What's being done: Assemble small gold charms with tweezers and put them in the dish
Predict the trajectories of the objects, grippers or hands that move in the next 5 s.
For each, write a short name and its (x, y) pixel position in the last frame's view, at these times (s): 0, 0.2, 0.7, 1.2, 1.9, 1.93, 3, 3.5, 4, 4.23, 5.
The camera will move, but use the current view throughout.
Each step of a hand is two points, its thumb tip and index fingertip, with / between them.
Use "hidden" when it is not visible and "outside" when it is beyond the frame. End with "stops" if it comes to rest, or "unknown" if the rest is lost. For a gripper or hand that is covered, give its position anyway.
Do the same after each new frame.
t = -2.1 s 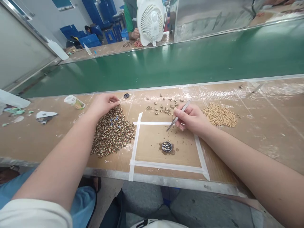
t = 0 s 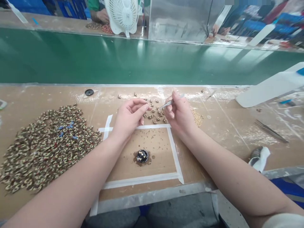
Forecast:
metal tweezers: (170, 103) (171, 101) (172, 100) (156, 115) (171, 102) (172, 101) (168, 102) (170, 102) (176, 94) (179, 93) (196, 95)
small gold charm: (149, 104) (151, 107) (153, 108) (139, 100) (149, 108) (149, 109) (151, 109) (151, 108) (147, 111) (145, 116) hidden
left hand: (150, 106)/(147, 105) (152, 106)/(149, 107) (155, 108)/(150, 109) (139, 99)/(136, 98) (149, 109)/(148, 103) (150, 110)/(148, 104) (153, 112)/(147, 108) (151, 110)/(139, 109) (149, 113)/(145, 110) (145, 117)/(143, 119) (139, 110)/(140, 112)
right hand: (174, 87)/(172, 106) (173, 87)/(172, 104) (177, 85)/(174, 103) (148, 109)/(154, 117) (168, 92)/(168, 105) (170, 91)/(169, 104) (169, 90)/(168, 103) (169, 90)/(166, 104) (185, 83)/(174, 91) (186, 81)/(176, 91) (190, 85)/(187, 93)

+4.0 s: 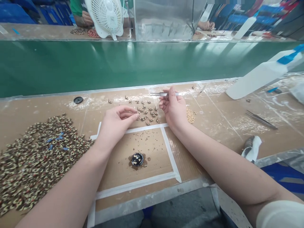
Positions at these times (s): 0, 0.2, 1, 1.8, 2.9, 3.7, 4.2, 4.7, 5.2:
metal tweezers: (165, 94) (168, 92) (184, 93) (189, 133) (186, 134) (180, 109) (181, 104) (167, 103) (174, 101)
small gold charm: hidden hidden hidden hidden hidden (136, 102) (143, 112) (146, 109) (147, 109)
left hand: (141, 115)/(137, 113) (138, 119)/(136, 122) (129, 114)/(131, 115) (72, 121)/(77, 123) (62, 116)/(52, 118) (136, 103)/(134, 103) (142, 113)/(144, 115) (147, 108)/(145, 119) (148, 110)/(148, 116)
right hand: (172, 82)/(163, 91) (173, 80)/(166, 90) (177, 84)/(176, 92) (179, 137)/(180, 130) (174, 139)/(175, 136) (171, 113)/(171, 113) (165, 108)/(166, 109) (148, 109)/(151, 108) (154, 106)/(156, 106)

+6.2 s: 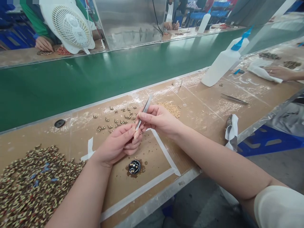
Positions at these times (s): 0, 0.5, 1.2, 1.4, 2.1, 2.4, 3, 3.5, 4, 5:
metal tweezers: (143, 114) (149, 108) (137, 132) (132, 144) (133, 147) (133, 143) (140, 123) (137, 128) (151, 104) (156, 99)
small gold charm: (135, 129) (134, 125) (125, 120) (128, 118) (128, 115) (130, 113) (124, 113) (123, 115) (126, 115) (131, 121)
left hand: (137, 128)/(134, 140) (135, 124)/(133, 137) (129, 119)/(118, 129) (129, 118)/(123, 125) (129, 116)/(130, 114) (131, 115)/(130, 112) (124, 113)/(128, 114) (123, 114)/(122, 117) (127, 118)/(127, 117) (129, 122)/(130, 122)
right hand: (136, 118)/(138, 119) (137, 117)/(141, 116) (127, 152)/(134, 145) (125, 168)/(133, 160) (125, 171)/(133, 164) (125, 162)/(133, 156) (132, 130)/(138, 130) (128, 139)/(134, 137) (143, 104)/(147, 108) (148, 98)/(150, 103)

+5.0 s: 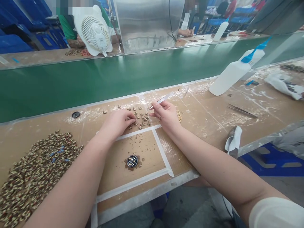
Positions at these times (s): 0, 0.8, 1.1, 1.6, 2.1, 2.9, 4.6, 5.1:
metal tweezers: (159, 103) (160, 102) (154, 106) (151, 106) (152, 107) (151, 108) (166, 97) (174, 89)
left hand: (133, 120)/(134, 121) (138, 122)/(132, 121) (138, 120)/(136, 120) (139, 120)/(139, 120) (141, 121)/(137, 120) (141, 122)/(133, 122) (96, 127)/(95, 128) (82, 147)/(80, 150)
right hand: (152, 101)/(153, 106) (154, 100)/(154, 107) (148, 103)/(151, 110) (145, 106)/(147, 110) (143, 108)/(145, 111) (140, 111)/(144, 113) (161, 93)/(159, 99) (167, 89)/(165, 99)

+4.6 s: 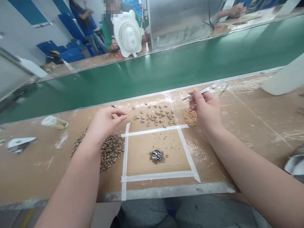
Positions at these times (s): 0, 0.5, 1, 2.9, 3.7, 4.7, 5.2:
metal tweezers: (198, 93) (210, 85) (191, 95) (195, 92) (181, 105) (182, 104) (186, 104)
left hand: (128, 118)/(126, 119) (116, 134)/(115, 136) (113, 130)/(112, 134) (155, 105)/(157, 107) (165, 113)/(163, 120) (167, 114)/(164, 123) (169, 115)/(167, 120)
right hand: (193, 89)/(189, 96) (200, 85)/(197, 96) (186, 97)/(190, 104) (189, 89)/(180, 99) (170, 107)/(170, 113) (174, 104)/(172, 110) (175, 107)/(173, 113)

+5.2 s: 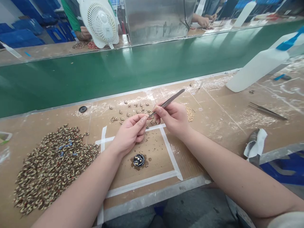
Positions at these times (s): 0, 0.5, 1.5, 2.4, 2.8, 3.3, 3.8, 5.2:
metal tweezers: (166, 104) (163, 104) (150, 128) (142, 146) (143, 143) (143, 144) (144, 137) (160, 106)
small gold charm: (147, 117) (148, 119) hidden hidden hidden hidden (131, 115) (146, 121)
left hand: (150, 116)/(148, 122) (151, 119)/(150, 123) outside (118, 107)/(126, 111) (126, 112)/(127, 113) (130, 112)/(128, 107) (135, 116)/(133, 112) (147, 121)/(147, 122)
right hand: (154, 107)/(154, 114) (153, 108)/(153, 115) (138, 135)/(141, 143) (133, 160)/(139, 158) (133, 160)/(140, 157) (133, 161)/(139, 157) (134, 151)/(141, 152) (156, 99)/(157, 109)

